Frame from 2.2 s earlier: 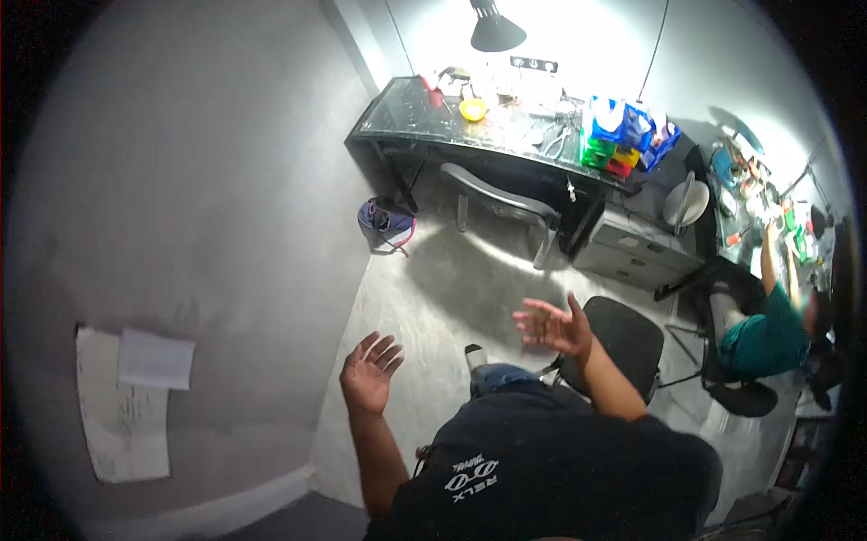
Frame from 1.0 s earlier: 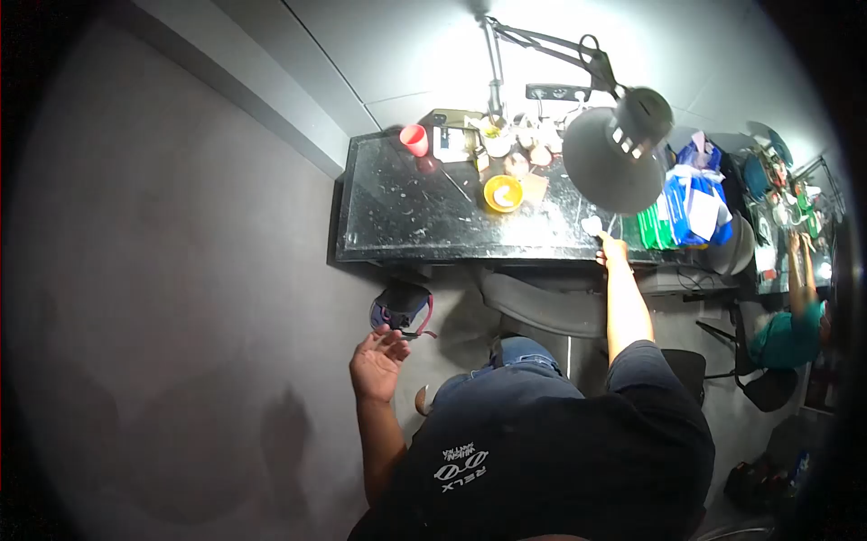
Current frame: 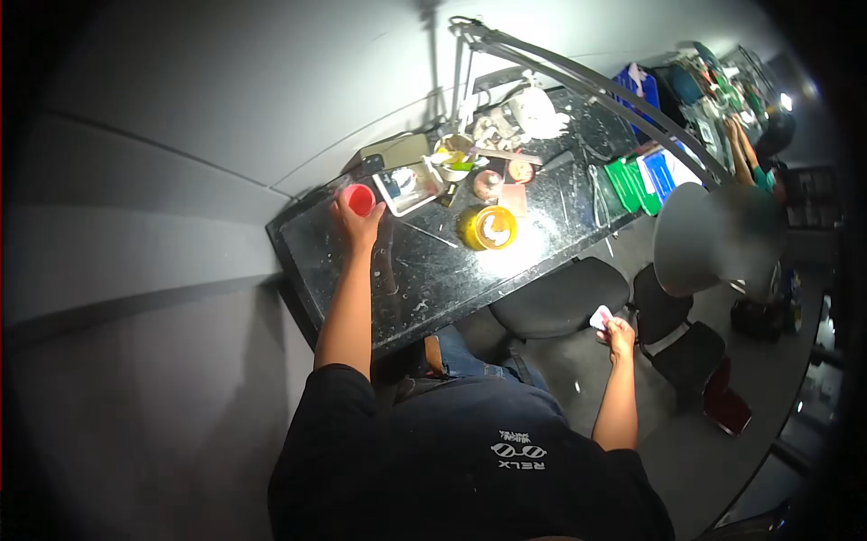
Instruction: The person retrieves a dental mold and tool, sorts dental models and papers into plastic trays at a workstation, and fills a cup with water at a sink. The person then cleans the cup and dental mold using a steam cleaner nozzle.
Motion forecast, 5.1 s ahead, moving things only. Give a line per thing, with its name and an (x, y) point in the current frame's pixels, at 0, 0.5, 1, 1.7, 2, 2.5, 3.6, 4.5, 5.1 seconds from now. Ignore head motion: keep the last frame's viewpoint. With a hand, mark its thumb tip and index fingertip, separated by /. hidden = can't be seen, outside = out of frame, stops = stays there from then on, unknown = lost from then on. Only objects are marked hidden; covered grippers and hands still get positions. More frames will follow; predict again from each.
pink plastic cup: (358, 202) (508, 313) (678, 422) (708, 464) (700, 483) (694, 490) outside outside (673, 521)
blue and pink dental mold: (601, 319) (598, 412) (618, 472) (637, 510) (647, 525) (652, 519) hidden hidden (635, 536)
dark gray door: hidden (613, 535) (613, 535) (613, 535) (613, 535) outside (591, 515) hidden hidden
left hand: (379, 202)/(347, 185) (538, 329)/(525, 326) (677, 436)/(697, 434) (704, 471)/(722, 466) (697, 489)/(714, 480) (694, 495)/(704, 491) outside outside (673, 526)/(680, 520)
right hand: (606, 316)/(606, 316) (604, 411)/(605, 405) (623, 471)/(624, 468) (640, 511)/(636, 514) (649, 527)/(643, 533) (653, 521)/(647, 529) (604, 519)/(597, 519) outside (637, 535)/(636, 534)

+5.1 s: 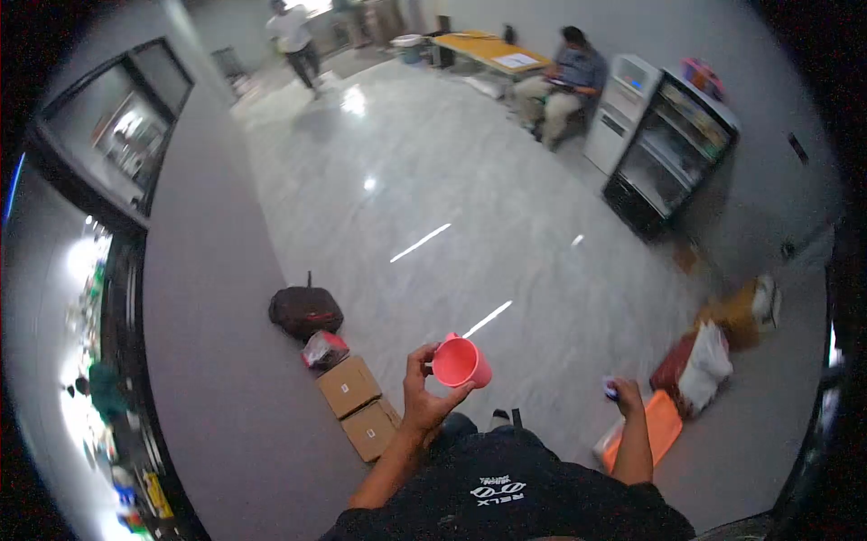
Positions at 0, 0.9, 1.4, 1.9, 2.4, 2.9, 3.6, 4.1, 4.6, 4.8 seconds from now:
pink plastic cup: (461, 362) (382, 112) (351, 83) (348, 42) (338, 35) (330, 23) (326, 14) (324, 5) (334, 1) (335, 1)
blue and pink dental mold: (611, 388) (502, 170) (403, 65) (399, 46) (378, 25) (370, 21) (362, 12) (360, 12) (375, 9) (375, 8)
left hand: (466, 379)/(432, 342) (390, 117)/(369, 109) (355, 83)/(338, 84) (349, 43)/(340, 41) (339, 35)/(329, 36) (330, 22)/(323, 23) (324, 13)/(319, 15) (324, 3)/(321, 5) outside/(331, 1) outside/(333, 2)
right hand: (608, 379)/(605, 382) (495, 161)/(495, 166) (399, 60)/(400, 62) (398, 42)/(398, 43) (378, 22)/(378, 24) (369, 19)/(370, 19) (361, 11)/(361, 11) (361, 10)/(362, 10) (376, 7)/(377, 7) (376, 6)/(377, 6)

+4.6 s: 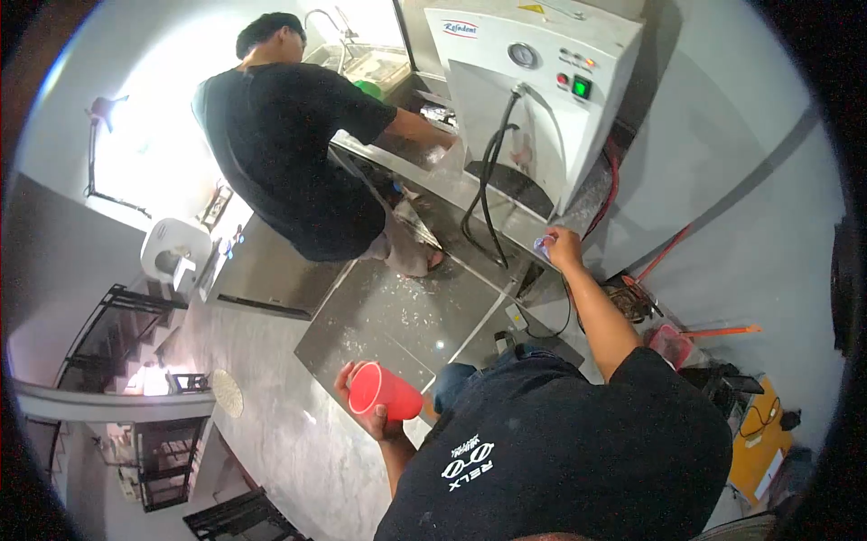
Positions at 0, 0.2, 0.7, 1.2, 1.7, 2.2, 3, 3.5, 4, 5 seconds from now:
pink plastic cup: (383, 392) (358, 332) (324, 207) (318, 223) (342, 205) (375, 174) (400, 172) (434, 189) (409, 220) (413, 233)
white steam cleaner nozzle: hidden hidden hidden hidden (467, 130) (439, 147) (445, 165) (443, 195) (436, 215) (434, 229)
left hand: (378, 401)/(345, 361) (349, 334)/(333, 305) (308, 208)/(337, 186) (295, 206)/(334, 207) (321, 190)/(342, 187) (355, 180)/(362, 167) (386, 181)/(384, 170) (417, 195)/(421, 185) (399, 227)/(400, 221) (403, 241)/(397, 236)
right hand: (546, 234)/(546, 229) (547, 229)/(548, 223) (468, 146)/(503, 150) (533, 141)/(542, 149) (462, 123)/(473, 122) (433, 143)/(442, 139) (439, 159)/(445, 157) (438, 190)/(447, 189) (433, 209)/(440, 211) (429, 224)/(438, 226)

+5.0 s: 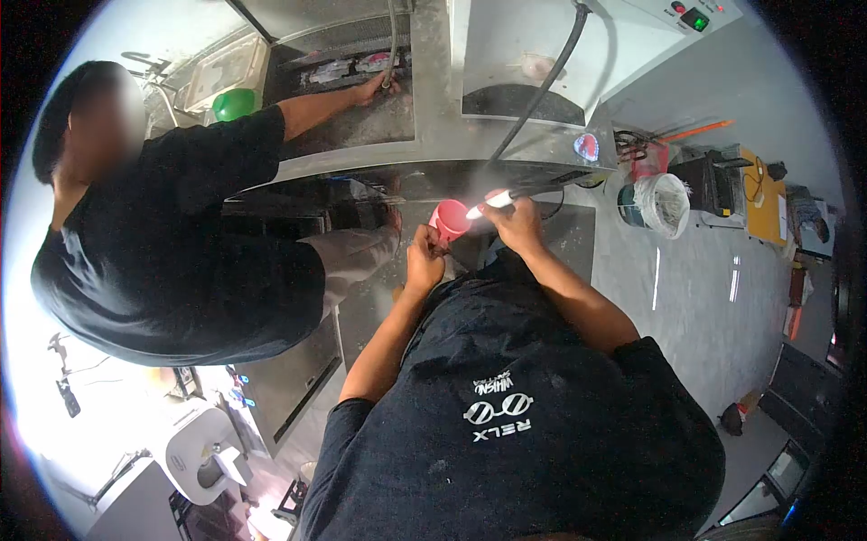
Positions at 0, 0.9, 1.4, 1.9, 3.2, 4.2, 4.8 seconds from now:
pink plastic cup: (450, 220) (457, 221) (459, 221) (465, 222) (438, 408) (423, 271) (209, 379)
white steam cleaner nozzle: (490, 204) (477, 201) (490, 200) (492, 201) (593, 223) (587, 226) (486, 238)
left hand: (445, 238)/(436, 237) (445, 237)/(436, 240) (451, 237)/(440, 240) (454, 238)/(443, 241) (449, 368)/(446, 367) (426, 311)/(429, 338) (222, 403)/(229, 423)
right hand: (483, 202)/(490, 196) (469, 204)/(479, 200) (475, 204)/(488, 199) (480, 206)/(492, 201) (594, 211)/(593, 214) (595, 210)/(595, 217) (486, 222)/(489, 233)

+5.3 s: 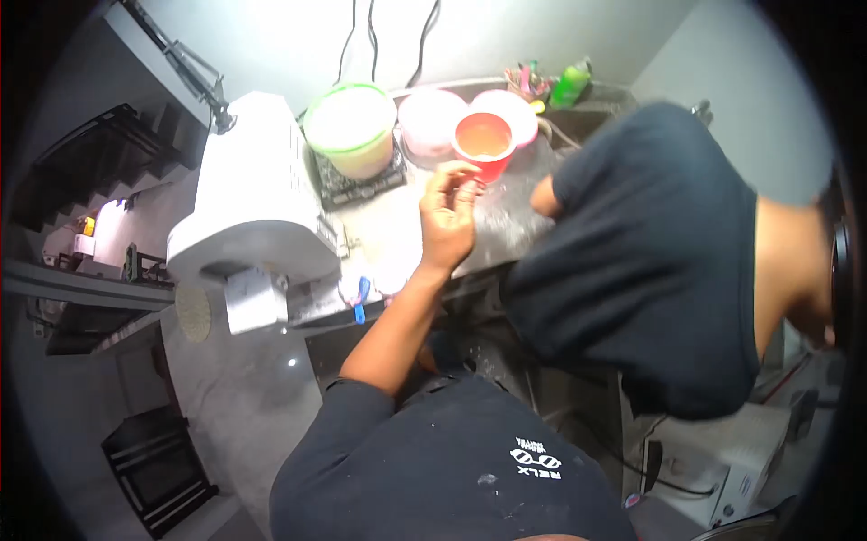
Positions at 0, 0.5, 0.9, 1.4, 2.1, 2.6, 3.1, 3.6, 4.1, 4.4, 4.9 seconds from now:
pink plastic cup: (484, 143) (623, 147) (662, 150) (673, 168) (615, 170) (609, 171) (587, 169) (601, 179) (612, 134) (617, 141) (620, 144)
metal faucet handle: hidden (673, 107) (683, 134) (684, 131) (680, 137) stops
left hand: (476, 180)/(478, 173) (621, 135)/(625, 129) (690, 153)/(690, 134) (680, 153)/(684, 132) (601, 154)/(605, 156) (600, 153)/(600, 156) (593, 153)/(593, 149) (597, 161)/(596, 160) (605, 119)/(603, 119) (610, 118)/(598, 113) (612, 121)/(600, 116)
right hand: (589, 357)/(578, 362) (627, 218)/(618, 206) (609, 230)/(612, 224) (626, 255)/(623, 253) (630, 283)/(627, 285) stops

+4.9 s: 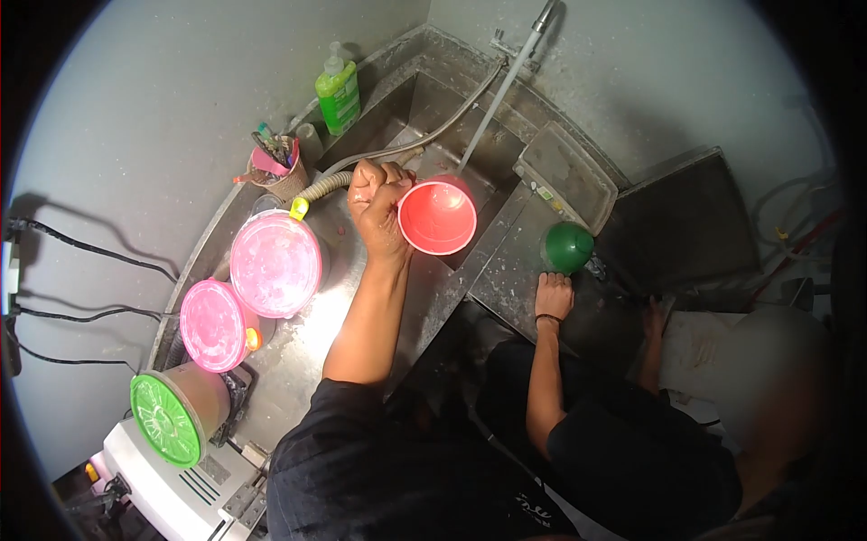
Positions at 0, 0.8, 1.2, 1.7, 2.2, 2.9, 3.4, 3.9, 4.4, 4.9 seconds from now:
pink plastic cup: (436, 216) (423, 316) (450, 485) (468, 522) outside outside outside outside outside outside
white steam cleaner nozzle: hidden hidden (586, 473) (598, 500) outside outside outside outside (515, 510) (542, 489)
left hand: (405, 179)/(379, 190) (385, 280)/(356, 293) (417, 491)/(412, 492) (455, 534)/(448, 530) outside outside outside outside outside outside
right hand: (549, 276)/(550, 280) (568, 423)/(567, 421) (593, 470)/(590, 464) (607, 497)/(604, 490) outside outside outside outside (527, 508)/(523, 504) (553, 486)/(549, 483)

